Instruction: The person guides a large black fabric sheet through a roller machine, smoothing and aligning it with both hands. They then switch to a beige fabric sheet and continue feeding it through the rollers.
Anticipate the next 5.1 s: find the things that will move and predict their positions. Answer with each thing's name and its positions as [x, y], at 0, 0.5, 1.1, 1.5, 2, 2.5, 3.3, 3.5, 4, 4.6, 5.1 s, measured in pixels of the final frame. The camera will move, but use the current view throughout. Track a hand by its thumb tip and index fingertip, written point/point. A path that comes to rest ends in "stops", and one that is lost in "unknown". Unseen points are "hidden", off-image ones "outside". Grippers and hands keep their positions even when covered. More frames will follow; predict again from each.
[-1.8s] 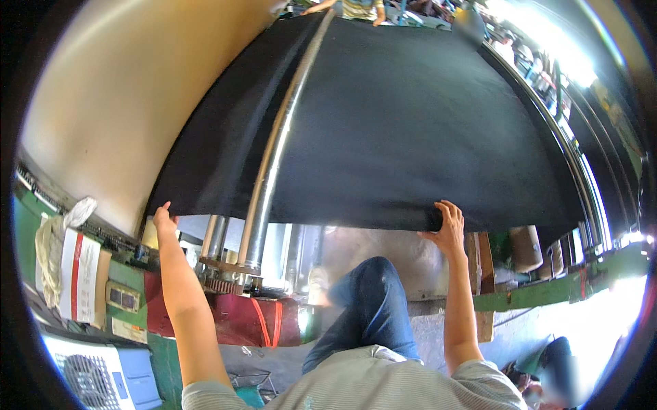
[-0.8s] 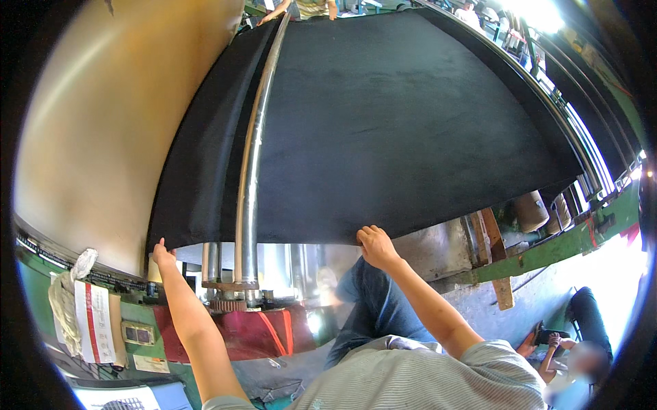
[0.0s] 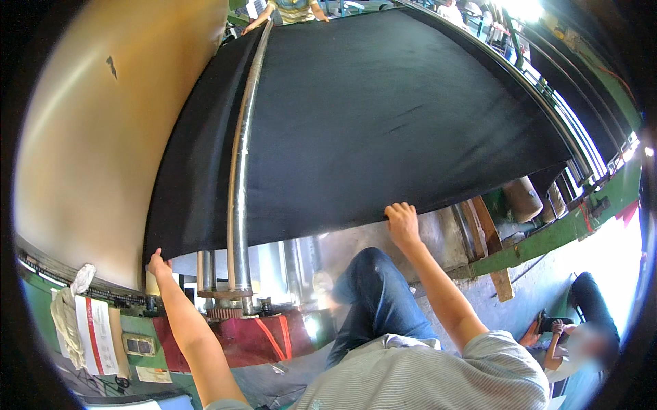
large black fabric sheet: [344, 128] [349, 132] [353, 126] [358, 128] [356, 127] [366, 126] [374, 132] [361, 131] [368, 133] stops
left hand: [157, 253]/[159, 248] [155, 252]/[154, 246] [152, 257]/[152, 248] [156, 255]/[155, 245] [157, 254]/[155, 244] [155, 257]/[154, 247] [162, 245]/[162, 234] [146, 257]/[145, 248] [146, 254]/[147, 246] stops
right hand: [390, 218]/[389, 216] [349, 235]/[349, 233] [397, 212]/[396, 207] [365, 232]/[364, 229] [353, 228]/[350, 221] [396, 211]/[398, 209] [340, 239]/[341, 235] [352, 225]/[352, 219] [361, 230]/[363, 231] [350, 228]/[351, 224] [356, 230]/[358, 230]

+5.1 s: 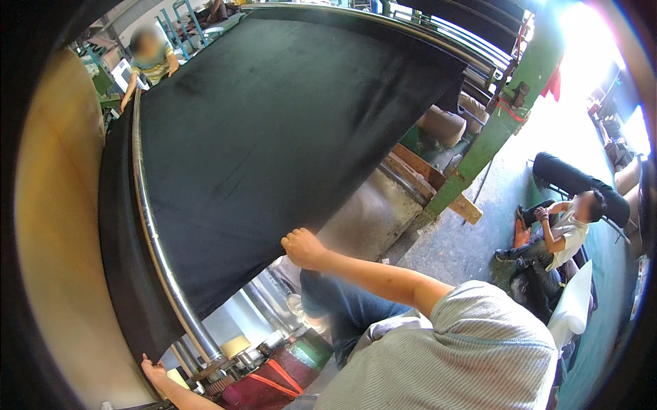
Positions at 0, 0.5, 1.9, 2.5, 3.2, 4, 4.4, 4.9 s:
left hand: [144, 358]/[141, 352] [145, 352]/[142, 347] [147, 347]/[143, 339] [147, 358]/[142, 353] [146, 355]/[142, 349] [147, 360]/[142, 353] [147, 356]/[142, 349] [160, 357]/[149, 354]
right hand: [288, 249]/[290, 247] [267, 276]/[267, 272] [256, 267]/[253, 260] [285, 218]/[289, 217] [262, 259]/[261, 255] [291, 224]/[292, 222] [285, 252]/[284, 249] [279, 265]/[278, 261]

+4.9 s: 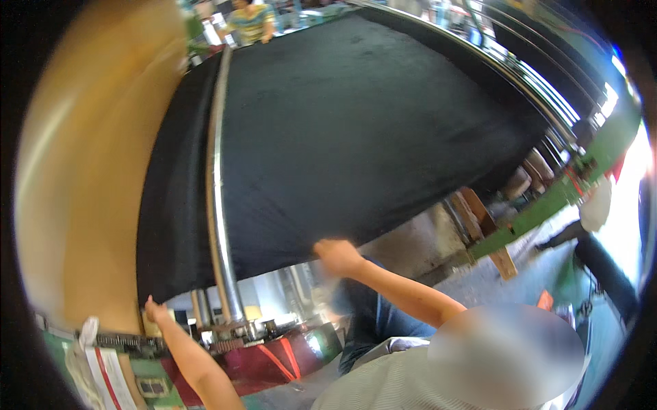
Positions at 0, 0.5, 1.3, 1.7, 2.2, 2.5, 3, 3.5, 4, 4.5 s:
large black fabric sheet: [320, 149] [309, 149] [334, 146] [333, 144] [335, 143] [334, 143] [309, 153] [309, 156] [330, 151] [325, 149]
left hand: [161, 303]/[151, 297] [149, 299]/[146, 293] [141, 302]/[140, 293] [144, 295]/[143, 287] [147, 295]/[144, 284] [138, 304]/[139, 296] [128, 312]/[128, 312] [140, 309]/[142, 305] [145, 300]/[140, 290] [140, 299]/[140, 292]
right hand: [323, 257]/[323, 253] [308, 255]/[303, 246] [318, 257]/[318, 254] [315, 257]/[315, 250] [354, 230]/[354, 226] [346, 243]/[348, 239] [323, 258]/[323, 251] [307, 266]/[307, 259] [296, 253]/[294, 245] [330, 240]/[332, 239]

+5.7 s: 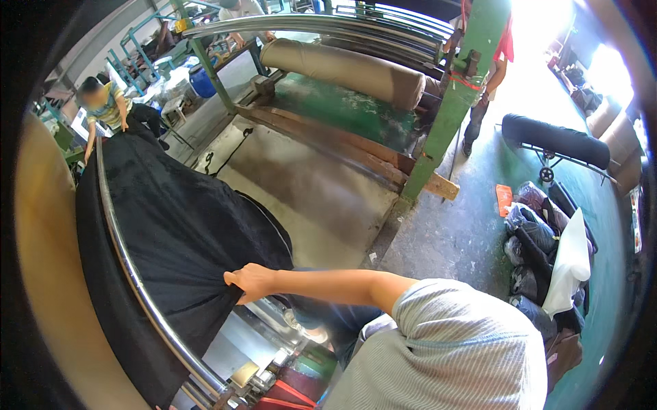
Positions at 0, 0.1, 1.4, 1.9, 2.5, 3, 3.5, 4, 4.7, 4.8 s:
large black fabric sheet: [174, 246] [174, 239] [146, 289] [149, 308] [146, 294] [145, 276] [149, 262] [153, 252] stops
left hand: [158, 397]/[155, 394] [155, 393]/[153, 390] [161, 392]/[169, 395] [165, 401]/[165, 400] [163, 398]/[169, 401] [163, 409]/[160, 405] [163, 409]/[159, 404] outside [158, 404]/[152, 399] [159, 409]/[154, 403]
right hand: [243, 289]/[234, 279] [244, 275]/[236, 269] [272, 260]/[266, 257] [273, 254]/[264, 250] [284, 247]/[277, 243] [274, 271]/[266, 263] [280, 238]/[274, 234] [280, 259]/[273, 252] [290, 251]/[282, 248] [288, 256]/[279, 252]

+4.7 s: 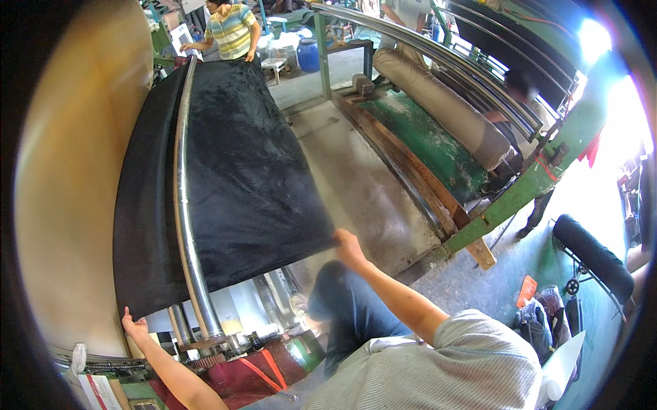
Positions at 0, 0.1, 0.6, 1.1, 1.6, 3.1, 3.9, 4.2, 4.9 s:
large black fabric sheet: [216, 179] [215, 178] [209, 180] [202, 180] [215, 182] [201, 198] [183, 215] stops
left hand: [126, 312]/[124, 304] [125, 316]/[123, 309] [127, 324]/[128, 318] [129, 317]/[127, 310] [127, 322]/[125, 314] [135, 316]/[132, 309] [131, 312]/[131, 309] [131, 320]/[135, 320] [136, 314]/[135, 308]
right hand: [340, 243]/[334, 237] [336, 247]/[330, 240] [323, 258]/[319, 249] [321, 235]/[318, 230] [325, 252]/[320, 248] [327, 264]/[324, 262] [305, 277]/[304, 276] [296, 283]/[295, 283] [272, 293]/[272, 293]

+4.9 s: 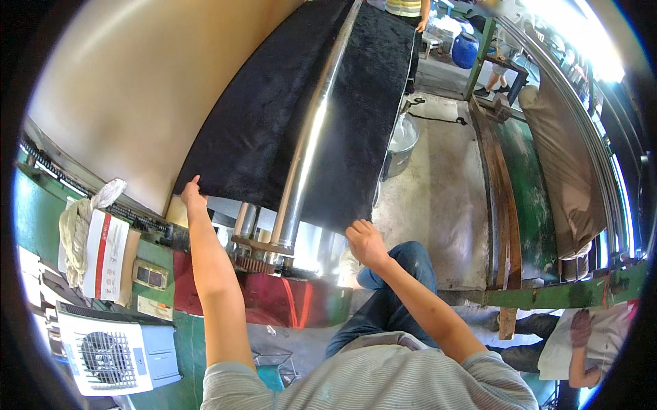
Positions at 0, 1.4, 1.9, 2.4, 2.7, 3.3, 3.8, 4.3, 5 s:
large black fabric sheet: [306, 123] [260, 115] [261, 114] [252, 105] [257, 102] [251, 111] [260, 106] [267, 98] [263, 97]
left hand: [196, 183]/[198, 177] [192, 185]/[196, 187] [190, 191]/[199, 191] [190, 187]/[188, 190] [191, 200]/[194, 201] [181, 202]/[183, 206] [207, 221]/[206, 213] [225, 206]/[225, 200] [244, 216]/[236, 210]
right hand: [352, 239]/[353, 238] [260, 150]/[266, 131] [249, 197]/[247, 188] [239, 219]/[232, 209] [238, 200]/[225, 182] [259, 157]/[260, 128] [263, 180]/[249, 147] [256, 205]/[239, 176] [357, 72]/[353, 71]

